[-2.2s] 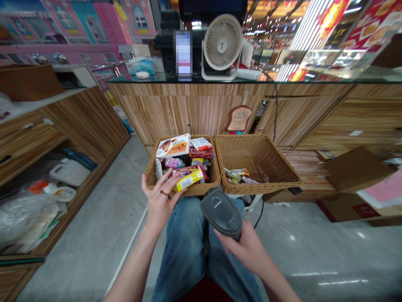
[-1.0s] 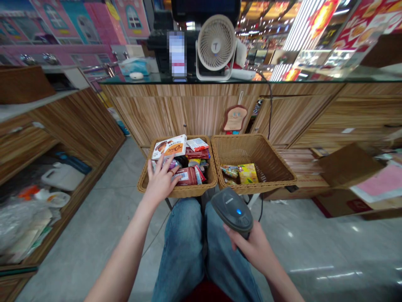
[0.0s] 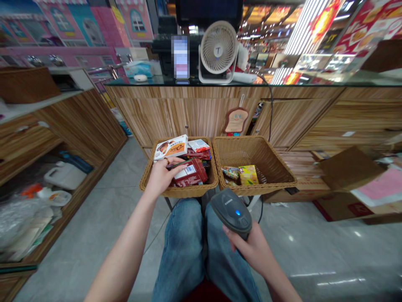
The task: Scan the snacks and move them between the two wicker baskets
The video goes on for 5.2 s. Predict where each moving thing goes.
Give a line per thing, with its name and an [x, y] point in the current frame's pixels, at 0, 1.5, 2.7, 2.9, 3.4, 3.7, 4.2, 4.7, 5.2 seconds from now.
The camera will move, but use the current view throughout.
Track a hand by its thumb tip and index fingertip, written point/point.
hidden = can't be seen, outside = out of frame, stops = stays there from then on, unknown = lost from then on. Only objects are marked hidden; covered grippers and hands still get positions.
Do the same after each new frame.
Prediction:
gray handheld barcode scanner: [232, 212] [234, 215] [232, 212] [231, 212] [227, 206] [230, 206] [264, 213] [251, 218] [240, 215]
dark red snack packet: [190, 173] [239, 162] [253, 175] stops
white and orange snack box: [171, 148] [171, 148] [181, 149] [187, 155] [193, 167] [194, 166] [208, 164] [239, 165] [245, 150]
left hand: [187, 166]/[184, 163] [232, 155]/[235, 152] [184, 162]/[188, 134] [189, 171]/[198, 142] [190, 177]/[206, 155] [189, 178]/[206, 154] [204, 173]/[220, 152] [224, 166]/[244, 152] [203, 150]/[194, 135]
right hand: [223, 226]/[231, 240] [229, 229]/[233, 237] [228, 226]/[233, 236] [226, 226]/[230, 233] [226, 223]/[225, 222] [226, 222]/[225, 221] [252, 231]/[242, 234] [240, 234]/[242, 236] [233, 230]/[236, 233]

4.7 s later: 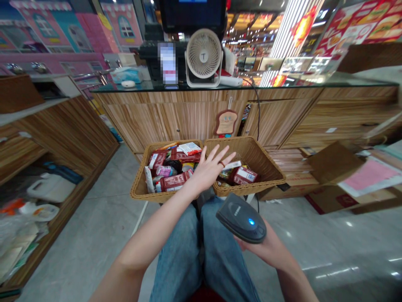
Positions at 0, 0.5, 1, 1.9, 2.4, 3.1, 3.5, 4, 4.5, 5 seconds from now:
gray handheld barcode scanner: [242, 218] [232, 215] [230, 211] [218, 200] [219, 201] [226, 204] [230, 205] [228, 205] [227, 205] [224, 206]
white and orange snack box: [228, 166] [231, 151] stops
white and red snack pouch: [188, 148] [188, 148] [190, 153] [188, 169] [189, 168] [202, 168] [221, 175] stops
dark red snack packet: hidden hidden hidden [183, 152] [183, 152] [183, 152] [183, 152] [183, 152] [190, 157] [189, 163]
left hand: [216, 168]/[234, 153] [195, 153]/[185, 138] [192, 164]/[184, 142] [189, 182]/[186, 162] [189, 182]/[187, 163] [200, 180]/[201, 161] [213, 177]/[212, 155] [192, 157]/[183, 144] [188, 168]/[184, 155] [189, 172]/[185, 157]
right hand: [232, 235]/[235, 236] [225, 231]/[228, 233] [224, 227]/[229, 236] [215, 214]/[217, 217] [216, 214]/[219, 217] [220, 217]/[224, 224] [224, 218]/[228, 228] [223, 219]/[225, 227] [222, 219]/[226, 229] [219, 220]/[222, 227]

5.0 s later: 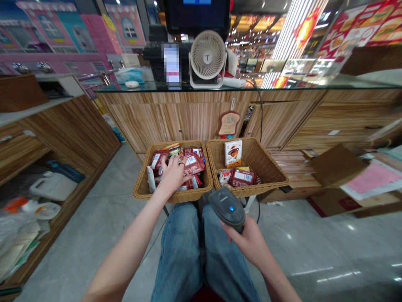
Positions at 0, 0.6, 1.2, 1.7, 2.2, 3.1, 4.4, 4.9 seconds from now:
gray handheld barcode scanner: [227, 207] [220, 197] [222, 199] [234, 205] [235, 206] [236, 205] [218, 207] [233, 205]
dark red snack packet: [193, 164] [193, 165] [194, 165] [222, 163] [232, 177] stops
dark red snack packet: [196, 153] [196, 153] [196, 153] [196, 153] [196, 153] [198, 163] [195, 166] [222, 163]
left hand: [191, 173]/[187, 158] [191, 177]/[195, 160] [191, 176]/[194, 159] [218, 175]/[221, 155] [198, 154]/[200, 143] [201, 174]/[197, 154] [195, 174]/[191, 152] [225, 174]/[220, 148]
right hand: [222, 221]/[224, 228] [214, 209]/[218, 217] [217, 212]/[220, 218] [225, 218]/[232, 230] [227, 217]/[233, 230] [229, 217]/[235, 231] [216, 220]/[214, 218] [227, 218]/[229, 228]

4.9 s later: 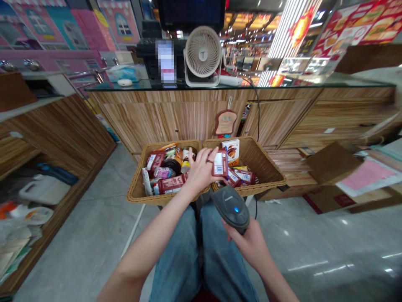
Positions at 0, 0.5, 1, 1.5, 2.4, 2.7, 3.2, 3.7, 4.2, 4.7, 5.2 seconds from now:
gray handheld barcode scanner: [231, 207] [230, 206] [221, 206] [216, 207] [208, 208] [209, 209] [222, 212] [228, 211] [221, 211] stops
dark red snack packet: [219, 164] [224, 174] stops
small pink snack pack: [162, 173] [162, 173] [165, 173] [180, 171] [180, 173] [181, 173] [212, 170] [229, 165] stops
dark red snack packet: [172, 184] [172, 184] [172, 184] [172, 184] [172, 184] [172, 184] [172, 184] [172, 184] [172, 184] [172, 181] [178, 168]
left hand: [223, 175]/[217, 148] [200, 172]/[195, 151] [164, 175]/[163, 168] [177, 174]/[176, 168] [179, 176]/[178, 172] [180, 177]/[178, 172] [208, 173]/[207, 167] [196, 173]/[195, 159] [172, 181]/[173, 179] [173, 172]/[172, 171] [175, 162]/[179, 159]
right hand: [224, 221]/[227, 231] [223, 219]/[227, 232] [215, 219]/[219, 230] [211, 220]/[214, 229] [203, 222]/[206, 229] [205, 223]/[206, 226] [216, 226]/[221, 235] [222, 224]/[224, 233] [215, 225]/[218, 233] [216, 225]/[219, 234] [217, 224]/[221, 234]

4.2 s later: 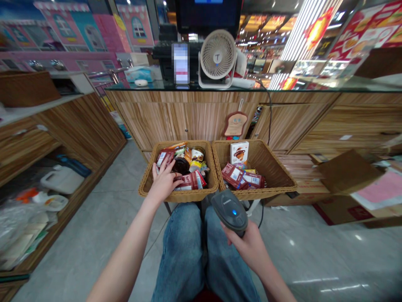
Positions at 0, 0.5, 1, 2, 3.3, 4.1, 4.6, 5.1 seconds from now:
gray handheld barcode scanner: [229, 211] [230, 211] [232, 209] [201, 199] [227, 212] [223, 211] [225, 210] [228, 211]
dark red snack packet: [185, 181] [187, 177] [191, 166] [188, 167] [239, 167] stops
left hand: [180, 179]/[181, 177] [182, 169]/[182, 169] [185, 160]/[188, 157] [181, 177]/[186, 159] [229, 150]/[227, 141] [187, 168]/[176, 151] [183, 169]/[183, 152] [182, 172]/[181, 156]
right hand: [223, 224]/[225, 232] [224, 224]/[226, 233] [225, 223]/[228, 233] [199, 212]/[199, 210] [221, 224]/[221, 225] [218, 224]/[219, 226] [219, 222]/[219, 222] [222, 223]/[223, 227]

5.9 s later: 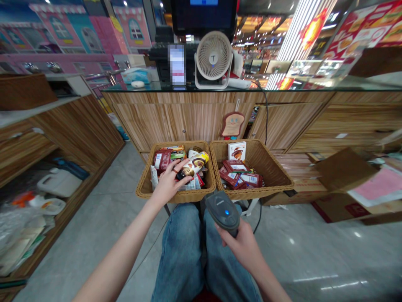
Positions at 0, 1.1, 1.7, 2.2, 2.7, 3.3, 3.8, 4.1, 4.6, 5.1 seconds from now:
gray handheld barcode scanner: [223, 211] [224, 201] [229, 199] [233, 205] [239, 206] [229, 205] [229, 205] [229, 206] [227, 204] [217, 199]
white and yellow bottle with brown base: [192, 165] [191, 164] [191, 165] [195, 164] [243, 172] stops
dark red snack packet: [161, 159] [161, 159] [161, 159] [161, 159] [161, 159] [162, 159] [173, 161] [174, 161] [190, 162] [192, 165]
left hand: [189, 178]/[186, 160] [185, 179]/[179, 156] [183, 181]/[179, 159] [186, 176]/[183, 159] [223, 173]/[226, 148] [174, 161]/[166, 154] [178, 171]/[173, 164] [176, 171]/[171, 158] [185, 173]/[189, 153] [187, 175]/[192, 155]
right hand: [217, 224]/[218, 226] [217, 212]/[221, 223] [220, 209]/[225, 222] [225, 215]/[230, 228] [229, 217]/[236, 234] [220, 217]/[228, 232] [221, 216]/[228, 230] [221, 217]/[229, 231] [219, 215]/[225, 228] [211, 209]/[213, 216]

